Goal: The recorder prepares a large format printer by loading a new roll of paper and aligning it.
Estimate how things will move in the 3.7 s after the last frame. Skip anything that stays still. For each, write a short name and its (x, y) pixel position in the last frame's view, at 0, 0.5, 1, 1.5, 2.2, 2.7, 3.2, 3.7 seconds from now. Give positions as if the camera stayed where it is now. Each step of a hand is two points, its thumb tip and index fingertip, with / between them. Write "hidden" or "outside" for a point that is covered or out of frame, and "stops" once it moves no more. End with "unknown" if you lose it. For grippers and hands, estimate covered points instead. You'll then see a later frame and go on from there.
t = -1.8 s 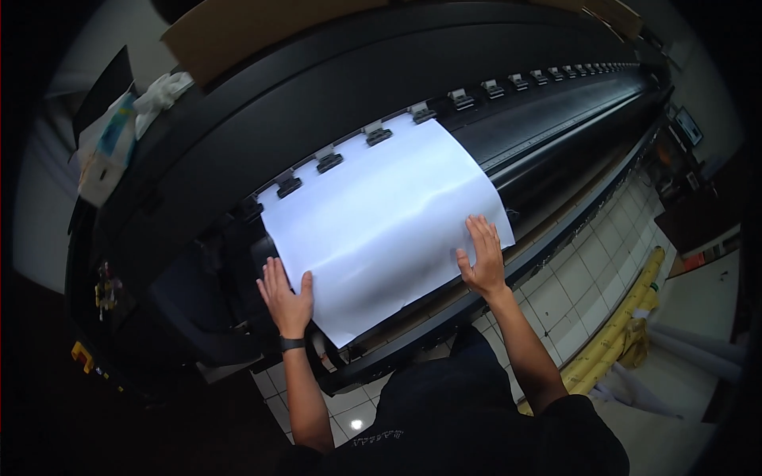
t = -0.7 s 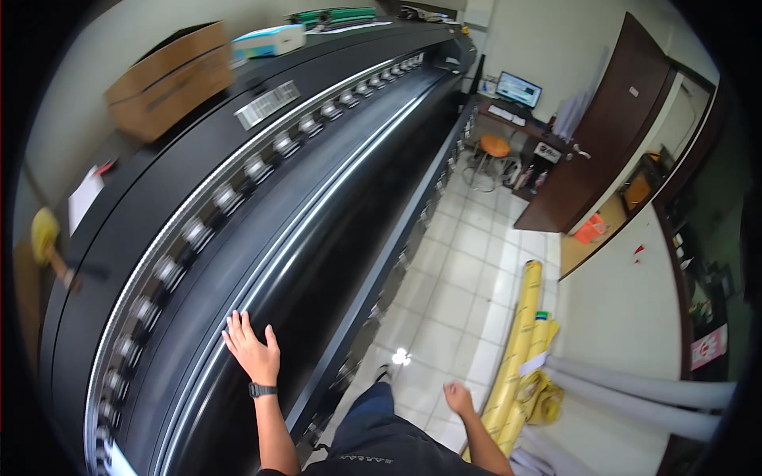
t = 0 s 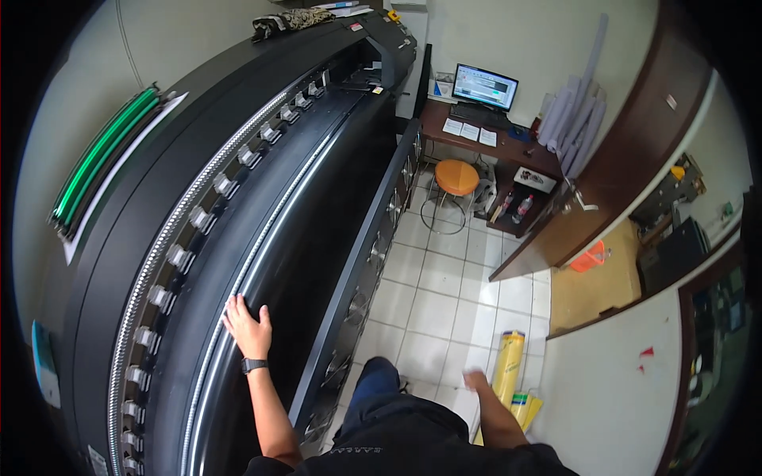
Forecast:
silver metal edge clamp plate: (354, 87) (354, 87) (344, 85) (336, 92) (328, 104) (249, 212) (166, 438) outside
left hand: (261, 311)/(238, 298) (335, 166)/(318, 156) (374, 99)/(359, 90) (375, 101)/(349, 97) (352, 208)/(332, 215) (409, 419)/(407, 426) (477, 437)/(481, 429) outside
right hand: (466, 372)/(467, 377) (406, 133)/(412, 125) (375, 101)/(382, 109) (374, 107)/(376, 118) (326, 107)/(326, 102) (241, 214)/(244, 210) (169, 444)/(164, 430) outside

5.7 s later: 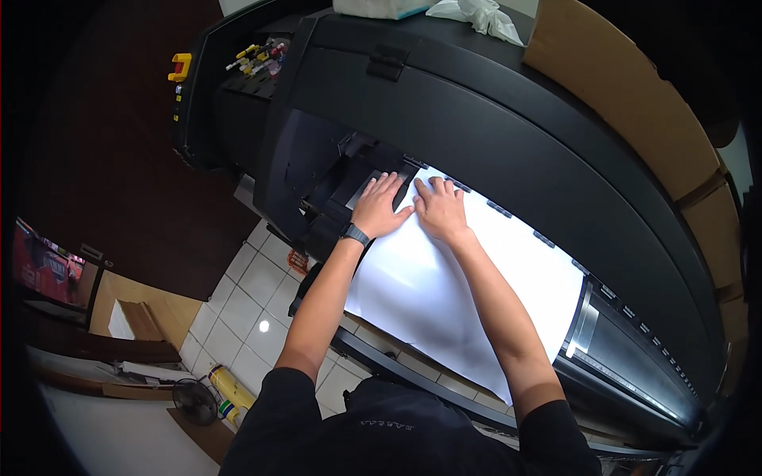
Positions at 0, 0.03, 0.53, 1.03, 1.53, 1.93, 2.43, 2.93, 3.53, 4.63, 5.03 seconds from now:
silver metal edge clamp plate: (367, 193) (367, 192) (402, 187) (394, 193) (395, 195) (391, 198) (391, 198) (389, 202) (393, 203) (387, 204) (386, 207)
left hand: (407, 207)/(398, 178) (406, 208)/(397, 179) (405, 202)/(390, 179) (403, 204)/(390, 183) (402, 206)/(394, 187) (384, 196)/(389, 181) (384, 197)/(390, 181) (384, 198)/(390, 184) stops
right hand: (417, 200)/(416, 185) (416, 201)/(415, 186) (418, 183)/(418, 176) (429, 171)/(415, 177) (428, 184)/(409, 189) (426, 192)/(407, 197) (407, 220)/(385, 225) (403, 228)/(380, 235) (400, 234)/(380, 238) (419, 201)/(403, 204) (412, 216)/(393, 219)

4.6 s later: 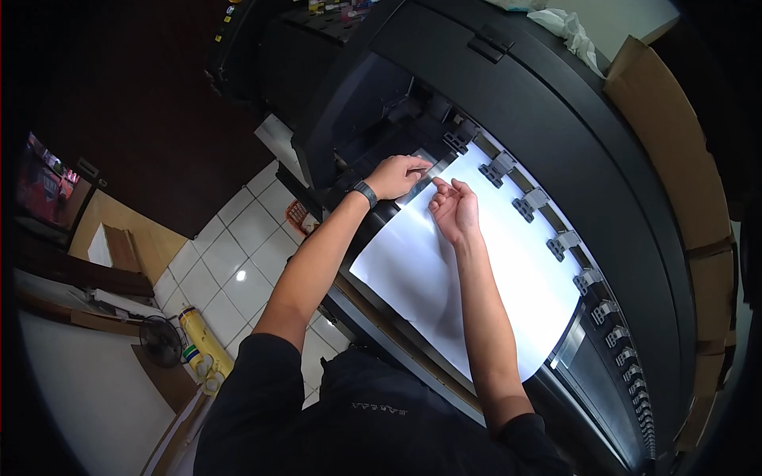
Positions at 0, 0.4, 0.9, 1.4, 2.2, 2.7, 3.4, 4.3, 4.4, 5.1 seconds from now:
white paper sheet: (469, 264) (464, 265) (463, 264) (463, 264) (450, 257) (455, 258) (458, 249) (464, 261) stops
silver metal edge clamp plate: (569, 344) (569, 344) (569, 344) (569, 342) (555, 333) (557, 335) (573, 347) stops
left hand: (418, 174)/(429, 164) (420, 174)/(431, 167) (413, 177)/(424, 168) (559, 309)/(548, 317) (561, 302)/(565, 292) (565, 303)/(568, 292) (573, 272)/(568, 293) (572, 297)/(564, 313) (573, 293)/(565, 309) (562, 302)/(558, 321)
right hand: (454, 181)/(438, 180) (445, 194)/(425, 191) (535, 299)/(539, 286) (562, 349)/(568, 339) (575, 275)/(569, 275) (580, 282)/(576, 279) (562, 340)/(565, 332) (561, 346)/(565, 338) stops

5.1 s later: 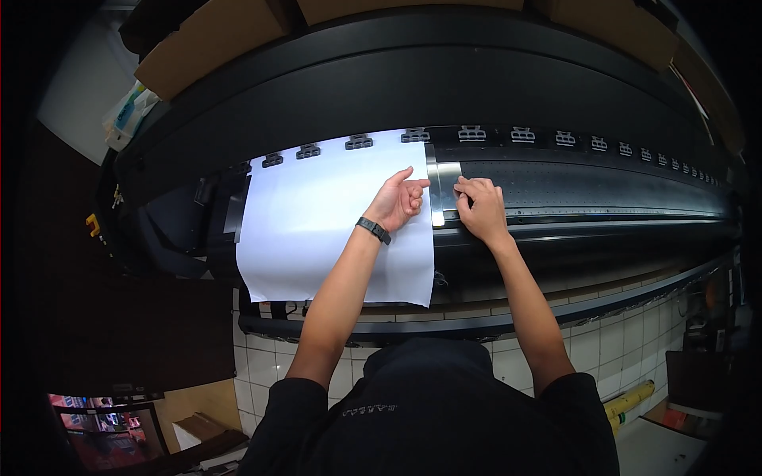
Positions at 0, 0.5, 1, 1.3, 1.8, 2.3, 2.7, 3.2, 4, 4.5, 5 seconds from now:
left hand: (408, 167)/(430, 182) (407, 195)/(431, 209) (406, 208)/(433, 223) (408, 182)/(431, 199) (407, 138)/(426, 158) (402, 134)/(423, 152) (402, 131)/(423, 146) (406, 133)/(423, 153) (391, 219)/(414, 230) (378, 279)/(391, 294) (278, 290)/(284, 284)
right hand: (464, 196)/(459, 188) (462, 200)/(456, 191) (461, 200)/(453, 191) (460, 201)/(452, 191) (459, 202)/(452, 193) (459, 201)/(452, 192) (459, 202)/(453, 192) (461, 201)/(456, 189) (457, 203)/(449, 190) (463, 215)/(460, 203) (429, 286)/(431, 295)

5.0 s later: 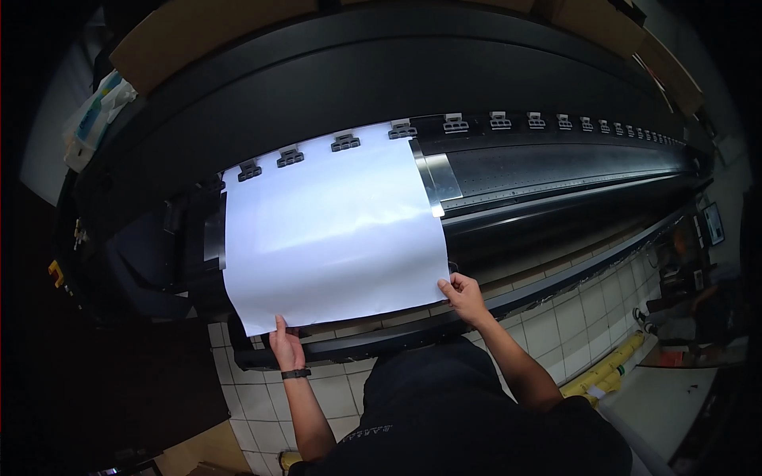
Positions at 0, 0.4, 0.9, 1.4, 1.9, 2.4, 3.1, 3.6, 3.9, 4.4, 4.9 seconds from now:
white paper sheet: (333, 231) (337, 227) (473, 206) stops
left hand: (276, 316)/(280, 309) (286, 311)/(292, 313) (434, 318)/(423, 303) (536, 306)/(536, 274) (610, 268)/(614, 247) (623, 257)/(627, 232) (623, 255)/(628, 232) (623, 254)/(628, 232) (631, 255)/(634, 232) (659, 246)/(662, 231) (679, 227)/(678, 212)
right hand: (439, 281)/(441, 289) (443, 289)/(448, 294) (489, 342)/(490, 336) (573, 367)/(567, 375) (604, 324)/(599, 328) (632, 289)/(626, 292) (630, 287)/(624, 290) (626, 293)/(620, 297) (636, 291)/(631, 295) (665, 270)/(663, 273) (680, 261)/(677, 266)

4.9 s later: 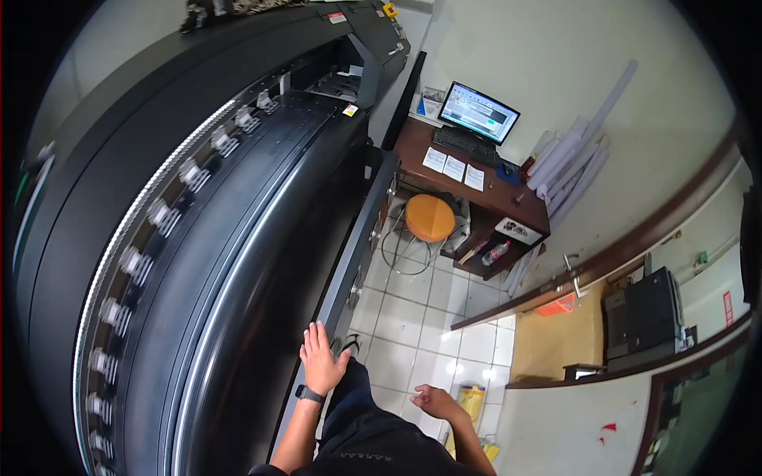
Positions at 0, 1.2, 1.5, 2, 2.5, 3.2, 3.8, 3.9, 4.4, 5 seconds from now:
left hand: (349, 353)/(320, 322) (393, 178)/(374, 176) (393, 175)/(376, 179) (393, 176)/(377, 178) (391, 174)/(374, 174) (390, 174)/(373, 175) (391, 175)/(374, 175) (390, 175)/(373, 176) (389, 172)/(373, 173) (386, 182)/(364, 183)
right hand: (411, 399)/(417, 390) (446, 163)/(443, 160) (415, 184)/(409, 183) (399, 188)/(390, 170) (348, 181)/(336, 166) (324, 174)/(313, 164) (306, 169)/(296, 161) (303, 169)/(293, 162) (280, 165)/(271, 162) (394, 157)/(393, 154)

